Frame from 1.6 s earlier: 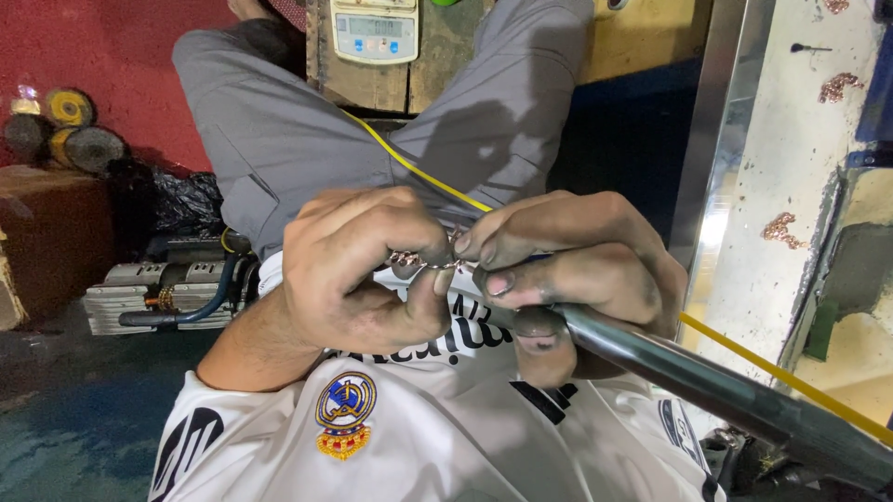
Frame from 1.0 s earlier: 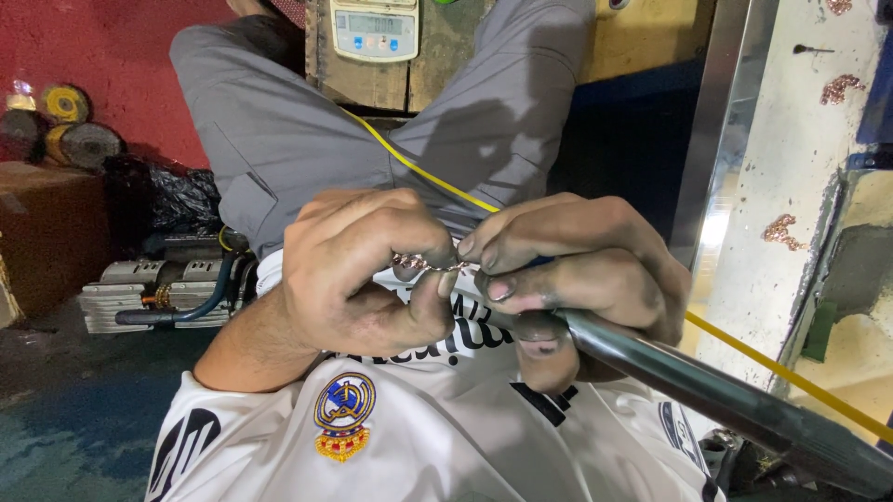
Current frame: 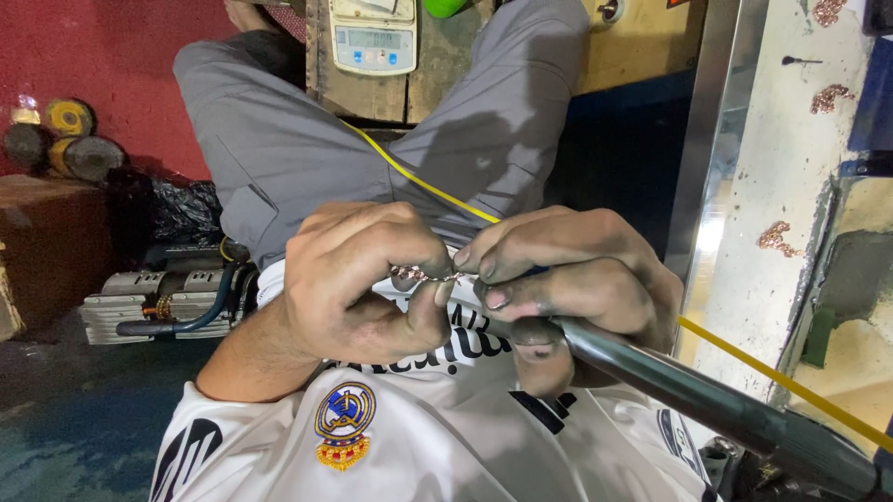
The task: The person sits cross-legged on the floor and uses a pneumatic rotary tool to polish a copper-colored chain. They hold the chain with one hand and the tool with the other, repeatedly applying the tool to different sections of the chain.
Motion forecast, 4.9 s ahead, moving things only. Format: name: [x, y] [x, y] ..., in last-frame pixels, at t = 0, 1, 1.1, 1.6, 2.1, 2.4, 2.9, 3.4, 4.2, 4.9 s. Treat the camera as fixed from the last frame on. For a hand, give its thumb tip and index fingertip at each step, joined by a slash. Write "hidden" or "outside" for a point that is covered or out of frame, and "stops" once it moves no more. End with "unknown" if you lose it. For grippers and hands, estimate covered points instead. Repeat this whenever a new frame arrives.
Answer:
pneumatic rotary tool with yellow hose: [677, 385] [675, 387] [674, 387] [677, 387] [689, 337] [683, 361] [679, 366] [622, 302] [572, 268] [573, 265]
copper-colored chain: [424, 275] [423, 276] [422, 276] [422, 276] [412, 270] [410, 266] [417, 271] [403, 245] [421, 240] [415, 230]
left hand: [446, 272]/[437, 269] [444, 269]/[436, 267] [445, 271]/[436, 268] [445, 272]/[436, 269] [439, 273]/[427, 265] [437, 266]/[422, 261] [438, 268]/[428, 260] [427, 244]/[416, 237] [432, 241]/[420, 231] [434, 231]/[424, 220]
right hand: [516, 346]/[508, 296] [516, 348]/[506, 304] [520, 360]/[511, 306] [526, 340]/[509, 314] [577, 321]/[539, 276] [570, 333]/[526, 299] [531, 312]/[489, 285] [571, 296]/[530, 272] [469, 238]/[537, 220] [473, 250]/[541, 212]

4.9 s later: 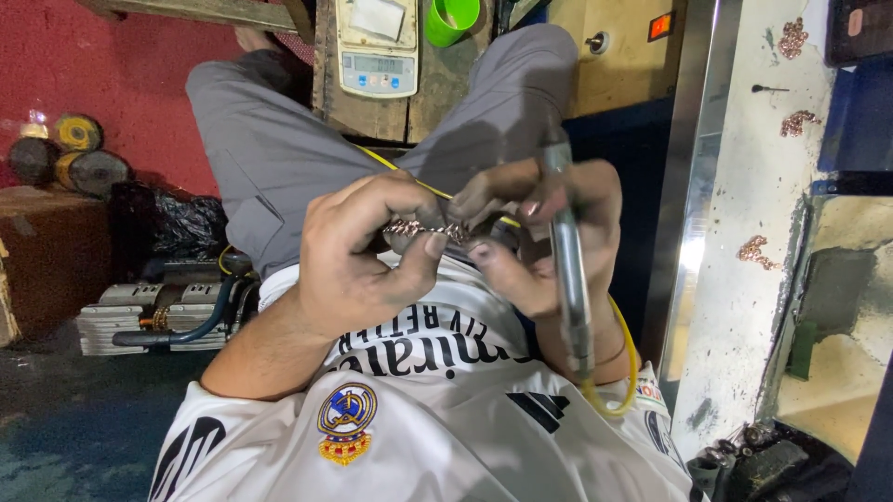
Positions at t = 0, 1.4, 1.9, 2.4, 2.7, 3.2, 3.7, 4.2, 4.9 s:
pneumatic rotary tool with yellow hose: [568, 258] [554, 266] [556, 279] [563, 259] [559, 286] [558, 276] [547, 274] [611, 296] [698, 323]
copper-colored chain: [423, 229] [453, 242] [445, 239] [473, 238] [433, 236] [423, 245] [432, 246] [404, 241] [406, 253]
left hand: [440, 230]/[431, 220] [446, 236]/[447, 241] [448, 233]/[445, 235] [461, 230]/[453, 232] [457, 234]/[447, 235] [449, 239]/[439, 250] [448, 240]/[450, 240] [441, 234]/[430, 235] [436, 249]/[424, 245]
right hand: [477, 246]/[539, 209] [464, 235]/[510, 225] [472, 246]/[508, 262] [485, 230]/[524, 222] [476, 254]/[520, 270] [465, 247]/[518, 267] [456, 244]/[511, 267] [587, 275]/[566, 248] [607, 317]/[530, 256]

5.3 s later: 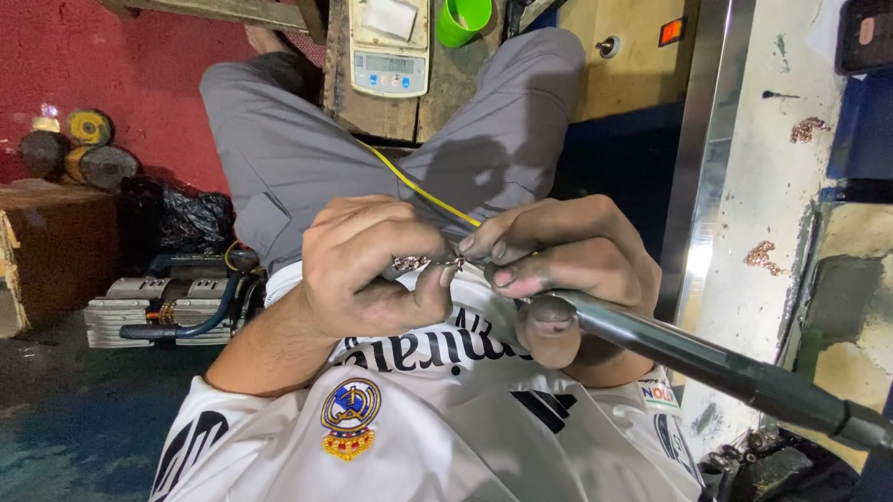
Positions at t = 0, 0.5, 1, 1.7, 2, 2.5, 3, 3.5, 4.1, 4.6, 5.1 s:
pneumatic rotary tool with yellow hose: [677, 351] [661, 346] [658, 347] [657, 349] [658, 348] [660, 350] [661, 354] [654, 343] [654, 347] [813, 315] [754, 340]
copper-colored chain: [426, 262] [426, 262] [423, 263] [424, 268] [423, 268] [424, 269] [423, 270] [422, 270] [419, 268] [400, 258] [383, 245]
left hand: [450, 259]/[439, 252] [448, 259]/[440, 251] [446, 266]/[439, 253] [447, 272]/[441, 258] [446, 274]/[442, 258] [448, 278]/[443, 258] [447, 275]/[444, 258] [448, 277]/[441, 258] [444, 271]/[438, 257] [431, 259]/[422, 254] [417, 242]/[410, 239]
right hand: [550, 313]/[513, 279] [536, 304]/[509, 284] [530, 304]/[505, 284] [528, 303]/[503, 281] [531, 303]/[500, 286] [533, 304]/[503, 284] [536, 310]/[498, 274] [527, 300]/[506, 288] [522, 308]/[503, 286] [854, 389]/[752, 418] [756, 334]/[750, 325]

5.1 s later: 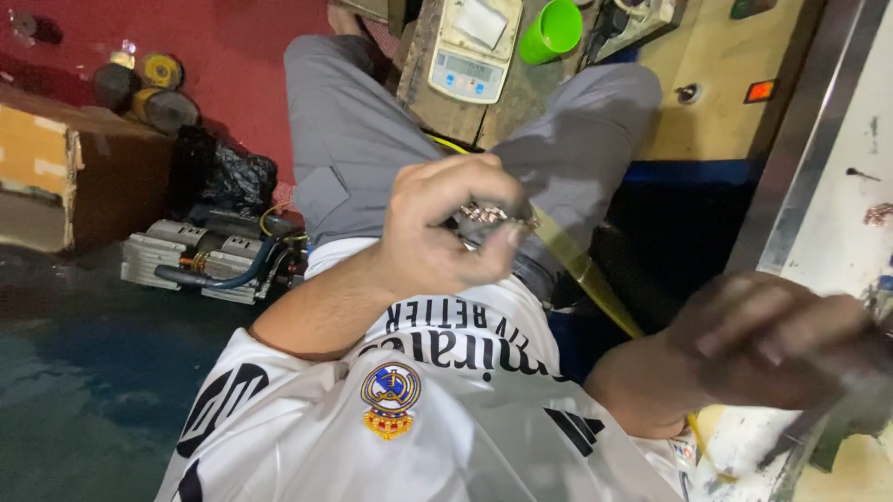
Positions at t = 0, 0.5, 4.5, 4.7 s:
pneumatic rotary tool with yellow hose: [851, 383] [745, 289] hidden hidden
copper-colored chain: [493, 215] [490, 183] hidden hidden
left hand: [528, 218]/[520, 215] [516, 186]/[507, 180] [884, 176]/[859, 198] outside
right hand: [850, 379]/[854, 366] [746, 280]/[696, 219] unknown

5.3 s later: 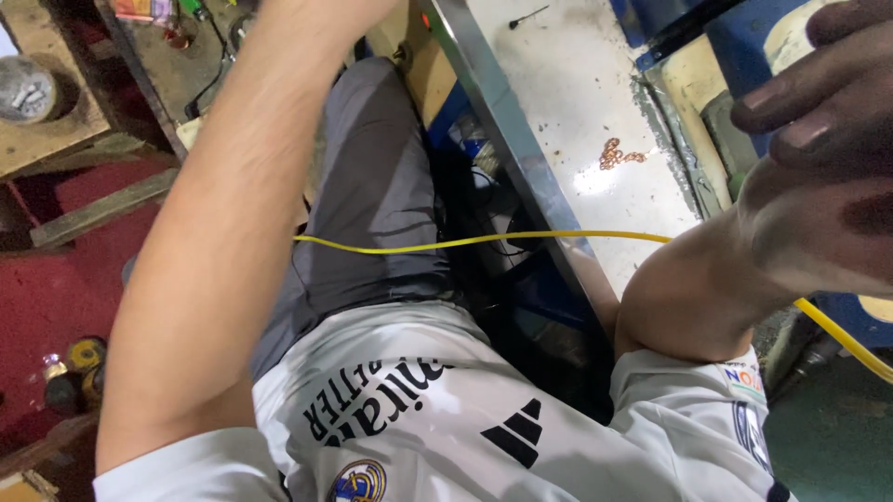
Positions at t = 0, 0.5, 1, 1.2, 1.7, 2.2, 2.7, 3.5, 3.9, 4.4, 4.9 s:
pneumatic rotary tool with yellow hose: hidden [481, 109] [353, 298] [305, 335] [293, 316] [300, 307] [297, 302] [297, 304] [287, 305] [272, 306] [292, 308]
copper-colored chain: hidden [214, 271] [189, 320] [190, 323] [219, 319] stops
right hand: outside/[793, 147] [467, 58]/[405, 73] [297, 332]/[285, 288] [231, 351]/[242, 318] [200, 347]/[227, 325] [212, 329]/[238, 317] [211, 315]/[244, 310] [217, 335]/[237, 311] [205, 335]/[226, 312] [188, 334]/[219, 314] [214, 338]/[230, 315]

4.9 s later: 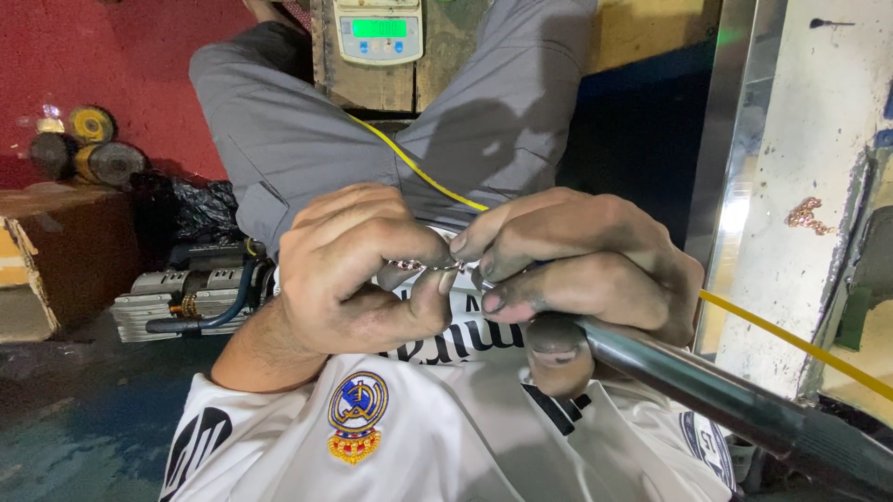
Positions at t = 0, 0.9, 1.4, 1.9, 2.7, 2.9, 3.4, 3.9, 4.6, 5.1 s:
pneumatic rotary tool with yellow hose: [691, 382] [703, 337] [564, 281] [604, 263] [613, 281] [673, 326] [718, 326] [694, 371] stops
copper-colored chain: [424, 265] [415, 248] [416, 236] [459, 242] [422, 246] [419, 249] [421, 255] [418, 258] stops
left hand: [452, 272]/[435, 259] [437, 248]/[425, 246] [434, 241]/[420, 231] [453, 246]/[443, 230] [434, 247]/[421, 237] [431, 250]/[424, 242] [437, 249]/[426, 247] [443, 257]/[428, 248] [444, 262]/[429, 249] [443, 265]/[430, 249]
right hand: [528, 349]/[499, 296] [615, 329]/[577, 246] [442, 257]/[521, 263] [493, 242]/[568, 220] [518, 301]/[556, 253] [641, 324]/[551, 261] [599, 338]/[561, 271] [535, 330]/[521, 285] [535, 314]/[512, 281] [525, 317]/[496, 289]

